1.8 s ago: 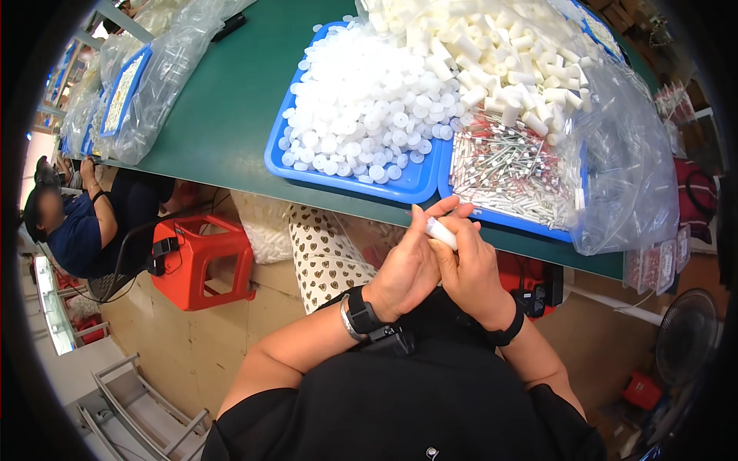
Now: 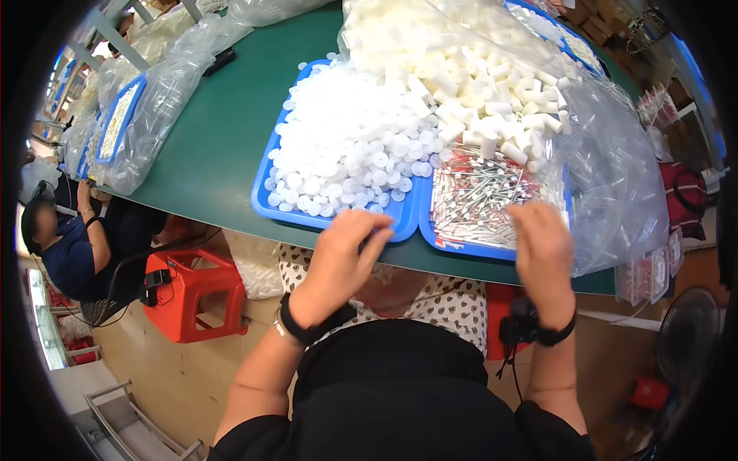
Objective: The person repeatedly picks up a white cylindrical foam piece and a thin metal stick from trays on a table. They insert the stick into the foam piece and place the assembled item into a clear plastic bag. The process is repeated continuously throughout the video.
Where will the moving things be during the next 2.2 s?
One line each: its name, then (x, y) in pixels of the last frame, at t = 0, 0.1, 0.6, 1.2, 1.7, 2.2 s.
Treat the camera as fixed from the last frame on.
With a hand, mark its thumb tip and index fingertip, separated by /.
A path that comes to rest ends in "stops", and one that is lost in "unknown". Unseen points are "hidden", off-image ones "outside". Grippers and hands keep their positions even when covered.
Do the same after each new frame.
small translucent white plastic disc: hidden hidden hidden (429, 238) (439, 247) (442, 253)
thin metal stick with white tip: hidden hidden (530, 205) (455, 248) (455, 253) (448, 260)
left hand: (390, 248)/(390, 238) (387, 218)/(387, 199) (390, 205)/(395, 189) (407, 224)/(438, 235) (429, 245)/(441, 244) (431, 255)/(446, 254)
right hand: (504, 239)/(498, 232) (530, 211)/(520, 199) (534, 207)/(536, 197) (462, 261)/(469, 255) (466, 261)/(472, 258) (452, 267)/(456, 264)

